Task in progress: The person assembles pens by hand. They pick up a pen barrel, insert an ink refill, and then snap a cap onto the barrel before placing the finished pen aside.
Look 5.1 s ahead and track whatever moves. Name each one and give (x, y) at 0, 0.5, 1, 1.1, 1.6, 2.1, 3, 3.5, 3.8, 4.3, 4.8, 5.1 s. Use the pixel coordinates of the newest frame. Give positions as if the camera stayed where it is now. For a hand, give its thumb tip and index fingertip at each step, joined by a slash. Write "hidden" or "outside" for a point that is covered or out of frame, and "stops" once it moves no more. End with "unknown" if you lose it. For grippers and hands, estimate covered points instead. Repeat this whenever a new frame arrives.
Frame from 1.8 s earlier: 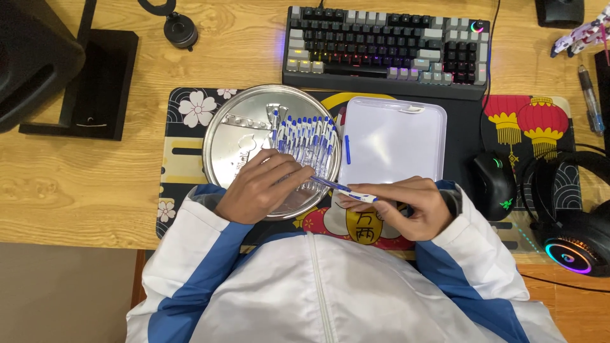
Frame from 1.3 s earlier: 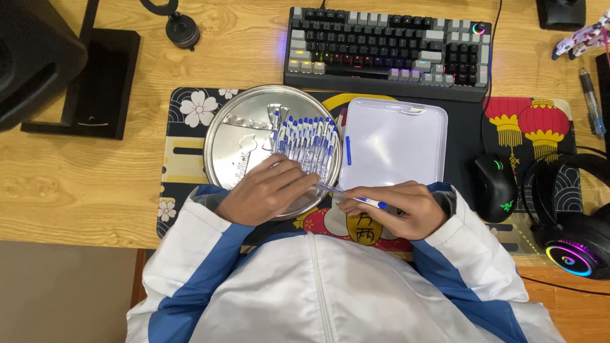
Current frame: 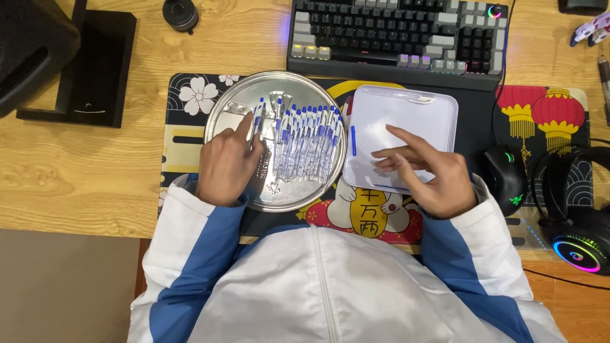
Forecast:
blue and white assembled pen: (254, 133) (273, 143) (272, 142) (273, 136) stops
clear pen barrel with white end: (400, 96) (400, 96) (412, 99) (396, 123) (335, 162) (332, 150) (333, 156) (330, 155) (331, 157) (338, 169) stops
left hand: (256, 138)/(249, 118) (272, 143)/(270, 125) (273, 140)/(271, 122) (272, 138)/(273, 120) (308, 164)/(319, 146) (299, 156)/(304, 147) (298, 159)/(308, 155) (297, 159)/(308, 153) (303, 161)/(309, 154) (307, 170)/(317, 161) stops
right hand: (398, 160)/(387, 128) (419, 130)/(415, 123) (417, 122)/(417, 106) (418, 125)/(418, 113) (362, 164)/(358, 158) (439, 107)/(440, 110) (441, 180)/(440, 165) (441, 185)/(444, 181) (409, 177)/(409, 168) (381, 175)/(365, 166) (389, 179)/(373, 168) (393, 180)/(374, 169)

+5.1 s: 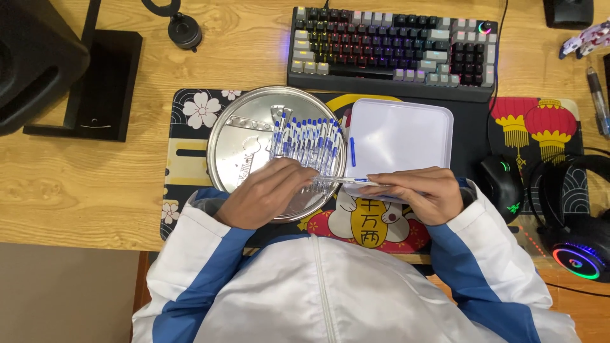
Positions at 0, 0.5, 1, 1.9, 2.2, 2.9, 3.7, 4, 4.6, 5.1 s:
left hand: (310, 184)/(319, 173) (311, 187)/(320, 176) (310, 186)/(321, 175) (301, 174)/(317, 163) (298, 173)/(310, 167) (303, 183)/(319, 175) (302, 183)/(318, 176) (301, 181)/(317, 174) (302, 185)/(317, 177) (310, 190)/(323, 180)
right hand: (393, 189)/(375, 179) (390, 191)/(376, 181) (395, 184)/(383, 176) (381, 186)/(368, 174) (380, 189)/(368, 172) (393, 195)/(375, 181) (388, 197)/(369, 184) (393, 195)/(373, 183) (384, 203)/(364, 189) (377, 209)/(358, 190)

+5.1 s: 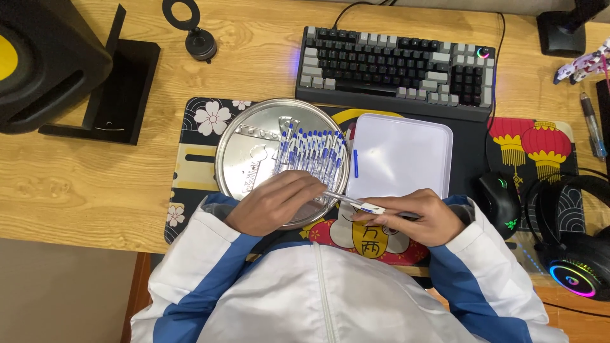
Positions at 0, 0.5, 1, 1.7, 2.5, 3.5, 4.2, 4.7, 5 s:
thin blue ink refill: hidden (402, 213) (403, 215) (424, 171) (467, 186) (435, 205) (382, 205) hidden hidden
left hand: (315, 198)/(328, 189) (314, 194)/(322, 184) (315, 191)/(322, 181) (315, 193)/(315, 184) (316, 189)/(317, 182) (317, 189)/(326, 177) (320, 195)/(329, 182) stops
right hand: (379, 219)/(361, 200) (404, 205)/(397, 192) (399, 220)/(400, 213) (423, 176)/(423, 161) (446, 188)/(425, 180) (399, 203)/(399, 203) (362, 219)/(360, 192) (341, 194)/(340, 164) (346, 193)/(339, 166)

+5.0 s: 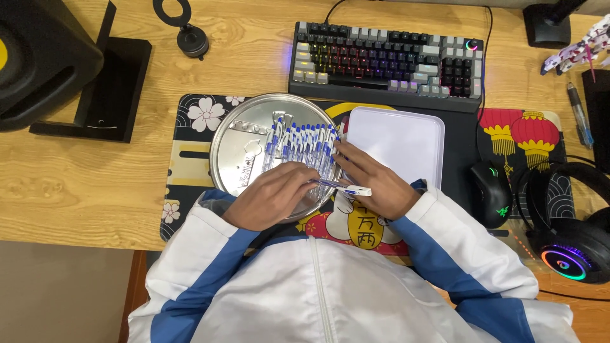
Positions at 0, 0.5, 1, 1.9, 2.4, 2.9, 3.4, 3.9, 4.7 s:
clear pen barrel with white end: (333, 185) (334, 183) (335, 184) (337, 182) (336, 179) (334, 175) (334, 177) (333, 175) (331, 171)
blue pen cap: (347, 159) (346, 162) (347, 165) (351, 171) (370, 168) (377, 163) (376, 167) (385, 171) (388, 168)
left hand: (315, 186)/(324, 171) (314, 185)/(323, 172) (314, 186)/(323, 171) (315, 187)/(322, 173) (314, 183)/(319, 172) (312, 180)/(319, 166) (312, 181)/(317, 170) (312, 180)/(315, 171) (308, 177)/(309, 172)
right hand: (340, 184)/(333, 157) (347, 177)/(343, 151) (347, 177)/(345, 154) (351, 196)/(344, 178) (366, 174)/(352, 165) (381, 165)/(373, 158) (379, 167)/(373, 160) (373, 177)/(372, 170) (380, 173)/(376, 165)

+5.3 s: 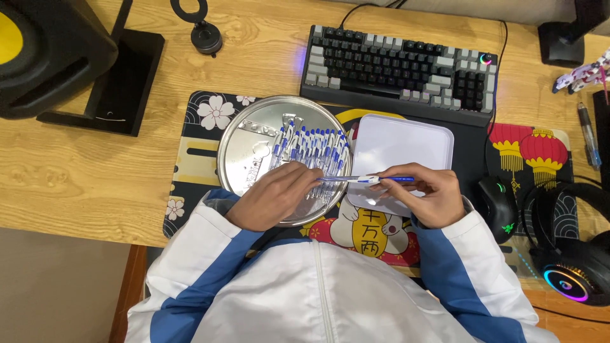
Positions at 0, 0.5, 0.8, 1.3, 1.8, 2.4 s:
clear pen barrel with white end: (340, 178) (340, 179) (339, 179) (338, 184) (342, 190) (342, 196)
blue pen cap: (396, 179) (397, 179) (396, 179) (392, 192) (394, 202) (382, 213)
right hand: (388, 184)/(384, 174) (387, 184)/(383, 174) (388, 183)/(383, 174) (384, 193)/(374, 185) (372, 208)/(359, 189) (388, 213)/(363, 198)

